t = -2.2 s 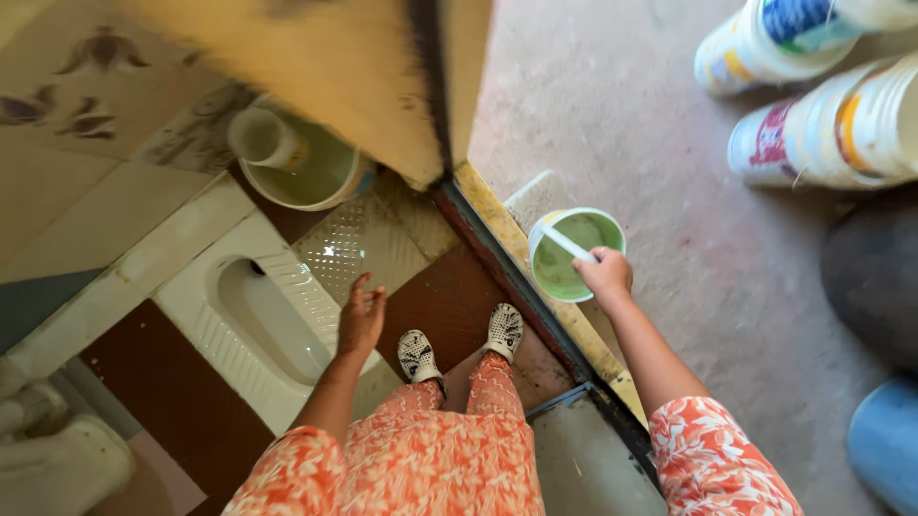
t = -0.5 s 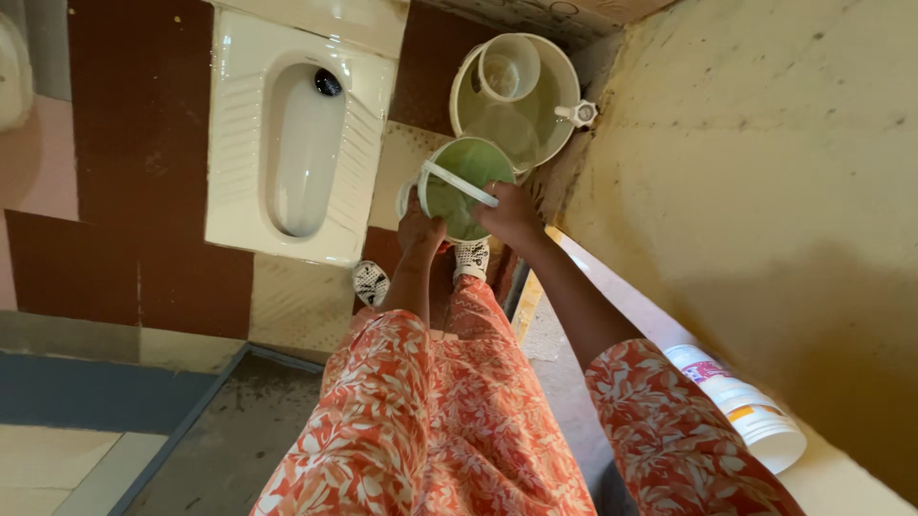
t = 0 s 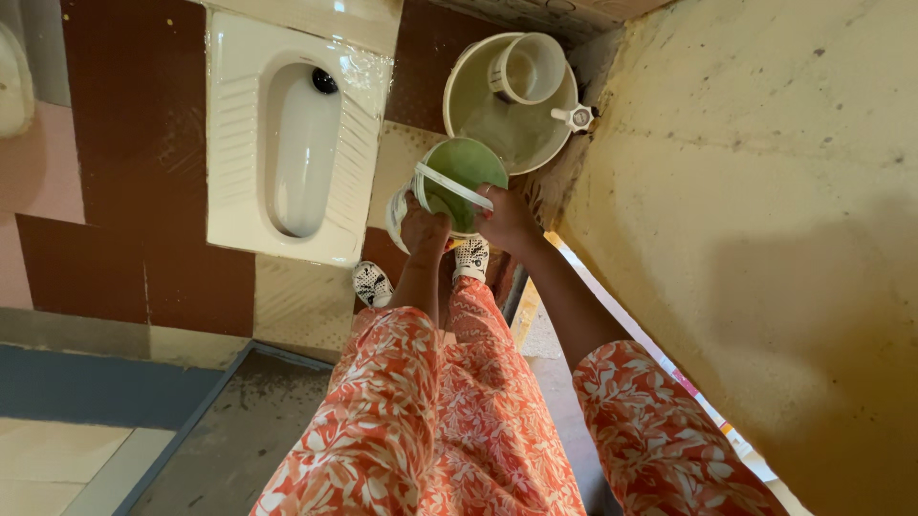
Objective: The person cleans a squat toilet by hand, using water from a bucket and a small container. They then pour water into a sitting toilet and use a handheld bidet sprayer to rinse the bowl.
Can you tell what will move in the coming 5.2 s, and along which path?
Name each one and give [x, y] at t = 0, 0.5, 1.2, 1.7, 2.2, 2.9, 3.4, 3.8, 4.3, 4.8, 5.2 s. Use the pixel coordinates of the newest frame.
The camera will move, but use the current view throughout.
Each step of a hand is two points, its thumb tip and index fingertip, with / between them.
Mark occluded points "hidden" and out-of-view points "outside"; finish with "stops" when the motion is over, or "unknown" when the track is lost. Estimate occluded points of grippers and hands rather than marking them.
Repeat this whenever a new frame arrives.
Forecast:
white bucket with yellow label and green inside: [452, 192] [436, 186] [428, 195] [422, 200] [430, 203] [445, 184] [443, 195] [430, 179] [454, 229] [461, 262] [494, 291]
small white plastic container: [528, 69] [528, 69] [528, 69] [528, 69] [528, 69] [546, 107] [541, 189] [531, 183] stops
left hand: [436, 215]/[401, 191] [429, 202]/[405, 195] [440, 183]/[400, 189] [438, 177]/[404, 181] [439, 171]/[404, 147] [425, 193]/[403, 166] [431, 202]/[416, 162] [417, 193]/[399, 150] [430, 238]/[409, 202] [420, 285]/[401, 237] [381, 333]/[384, 307]
right hand: [476, 218]/[475, 203] [487, 229]/[464, 198] [495, 214]/[465, 184] [491, 212]/[464, 182] [510, 191]/[483, 163] [541, 168]/[543, 155] [528, 221]/[531, 215] [517, 177]/[523, 162] [467, 287]/[461, 267] [470, 315]/[466, 314] [497, 323]/[492, 315]

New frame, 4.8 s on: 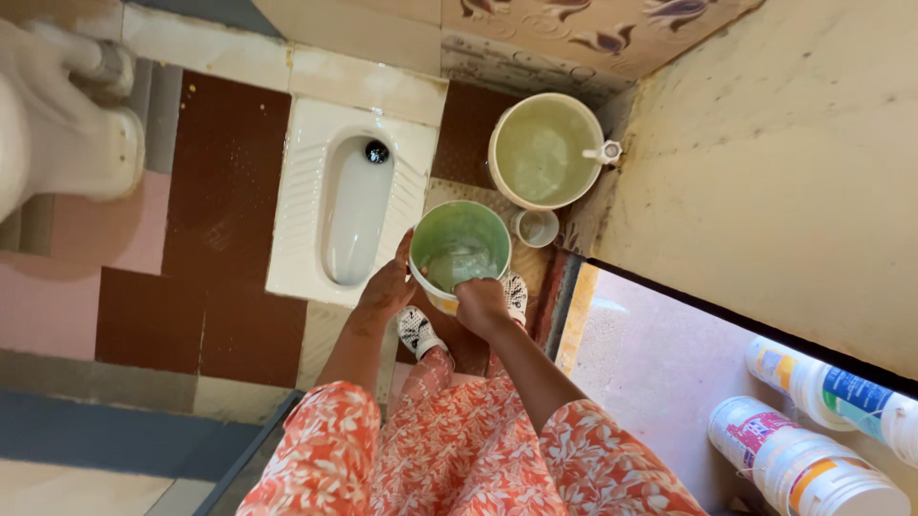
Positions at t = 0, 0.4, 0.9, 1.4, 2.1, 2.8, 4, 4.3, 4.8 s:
white bucket with yellow label and green inside: [459, 254] [492, 285] [518, 280] [517, 265] [521, 277] stops
left hand: [421, 272]/[406, 228] [382, 303]/[385, 281] [412, 278]/[421, 260] [429, 269]/[437, 255] [426, 277]/[432, 260] [423, 288]/[425, 276] [423, 287]/[425, 275] [424, 285]/[425, 274] [416, 289]/[417, 278]
right hand: [468, 304]/[465, 304] [494, 315]/[490, 308] [527, 294]/[523, 284] [529, 273]/[527, 266] [534, 276]/[533, 271] [535, 280]/[533, 277] [541, 288]/[537, 277] [543, 288]/[538, 276] [533, 280]/[530, 273]

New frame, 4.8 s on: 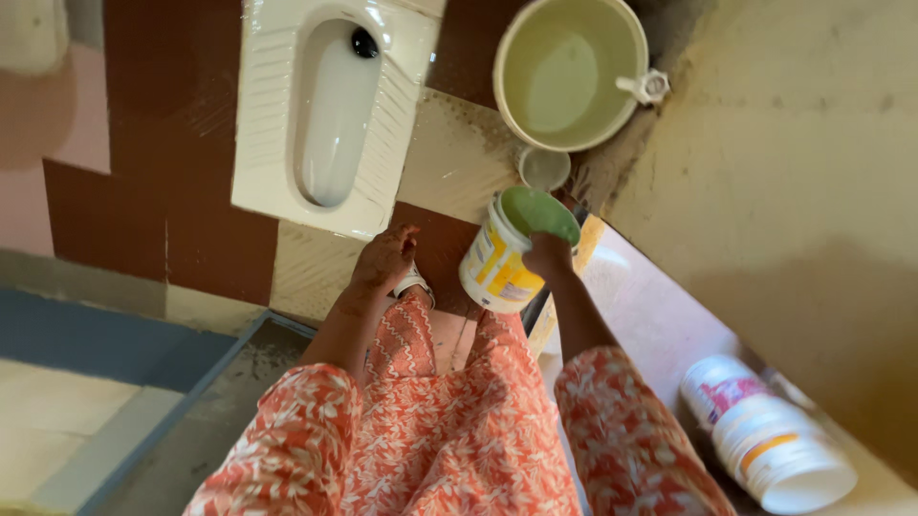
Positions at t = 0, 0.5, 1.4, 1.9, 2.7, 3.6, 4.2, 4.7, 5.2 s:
white bucket with yellow label and green inside: [518, 248] [511, 259] [431, 246] [491, 265] [286, 312] [155, 381] [62, 451] [81, 457] [158, 332]
left hand: [412, 241]/[416, 229] [404, 263]/[403, 254] [328, 209]/[330, 194] [341, 270]/[337, 252] [284, 344]/[276, 312] [225, 416]/[197, 391] [135, 468]/[115, 444] [164, 468]/[156, 442] [158, 368]/[145, 364]
right hand: [533, 254]/[531, 245] [481, 289]/[488, 292] [448, 290]/[449, 288] [471, 273]/[472, 271] [321, 308]/[307, 308] [325, 212]/[343, 187] [217, 286]/[213, 276] [226, 294]/[230, 314] [191, 299]/[199, 288]

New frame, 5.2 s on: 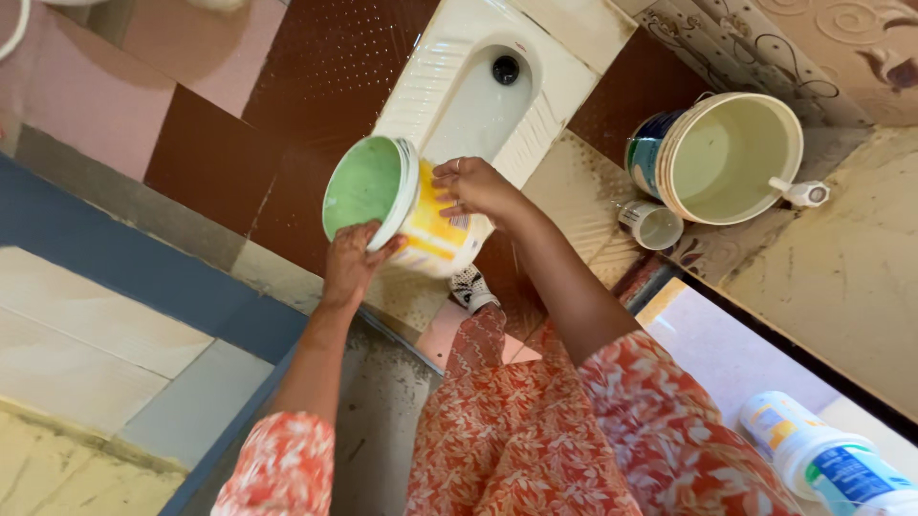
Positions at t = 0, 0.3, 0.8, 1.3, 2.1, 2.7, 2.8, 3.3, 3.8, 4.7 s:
white bucket with yellow label and green inside: [402, 208] [446, 185] [465, 280] [393, 314] [356, 215] [328, 181] [343, 207] [672, 317] [778, 342] [732, 286]
left hand: [401, 241]/[380, 236] [457, 216]/[462, 209] [464, 297]/[443, 238] [329, 329]/[304, 310] [330, 340]/[318, 318] [273, 441]/[257, 400] [269, 452]/[256, 405] [481, 397]/[468, 346] outside [734, 257]/[733, 236]
right hand: [444, 184]/[440, 178] [475, 237]/[443, 193] [466, 282]/[472, 271] [387, 291]/[399, 273] [416, 171]/[418, 172] [552, 134]/[491, 114] [565, 169]/[504, 143] [743, 323]/[699, 286] [746, 342]/[744, 345] [708, 275]/[707, 277]

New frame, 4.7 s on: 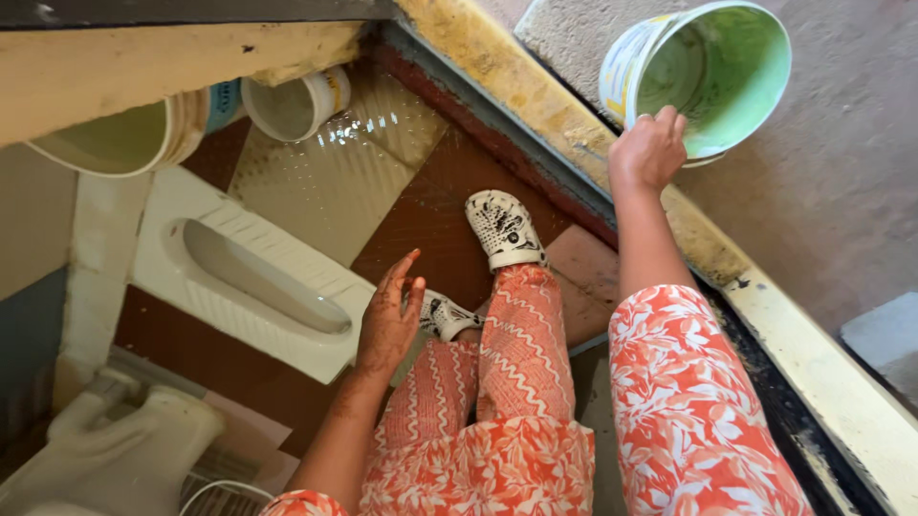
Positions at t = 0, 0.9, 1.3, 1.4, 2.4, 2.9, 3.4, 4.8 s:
white bucket with yellow label and green inside: [694, 82] outside hidden hidden hidden hidden hidden hidden
left hand: [422, 282]/[413, 253] outside outside outside outside outside outside outside
right hand: [631, 132]/[639, 131] outside outside outside outside outside outside outside

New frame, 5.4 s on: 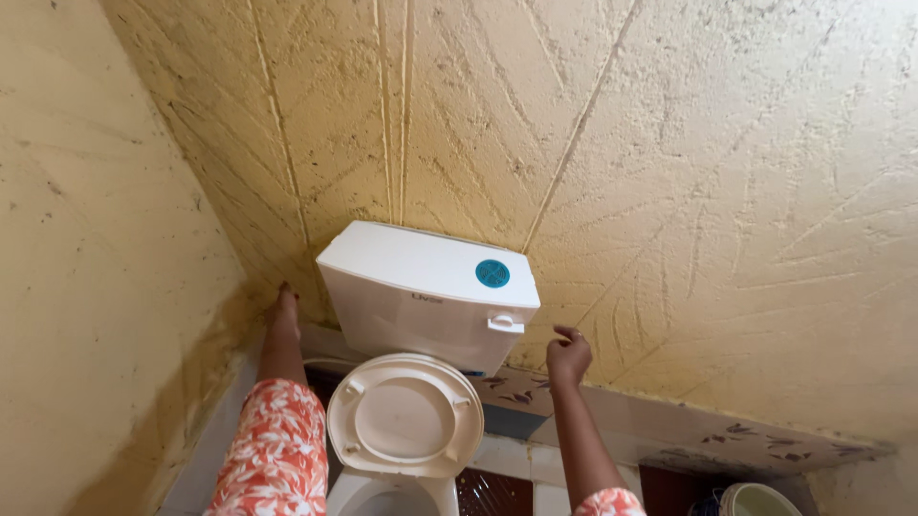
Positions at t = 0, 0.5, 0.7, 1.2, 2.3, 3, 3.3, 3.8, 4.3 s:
left hand: [284, 272]/[298, 291] [429, 250]/[423, 225] [427, 251]/[426, 224] [414, 262]/[410, 235] [298, 272]/[291, 283] [366, 261]/[346, 236] [312, 250]/[274, 257] [407, 265]/[401, 237] [283, 253]/[295, 272]
right hand: [551, 350]/[555, 334] [455, 273]/[460, 249] [430, 268]/[436, 238] [428, 277]/[447, 240] [541, 347]/[552, 344] [460, 290]/[477, 262] [504, 293]/[517, 276] [417, 264]/[427, 239] [524, 282]/[537, 274]

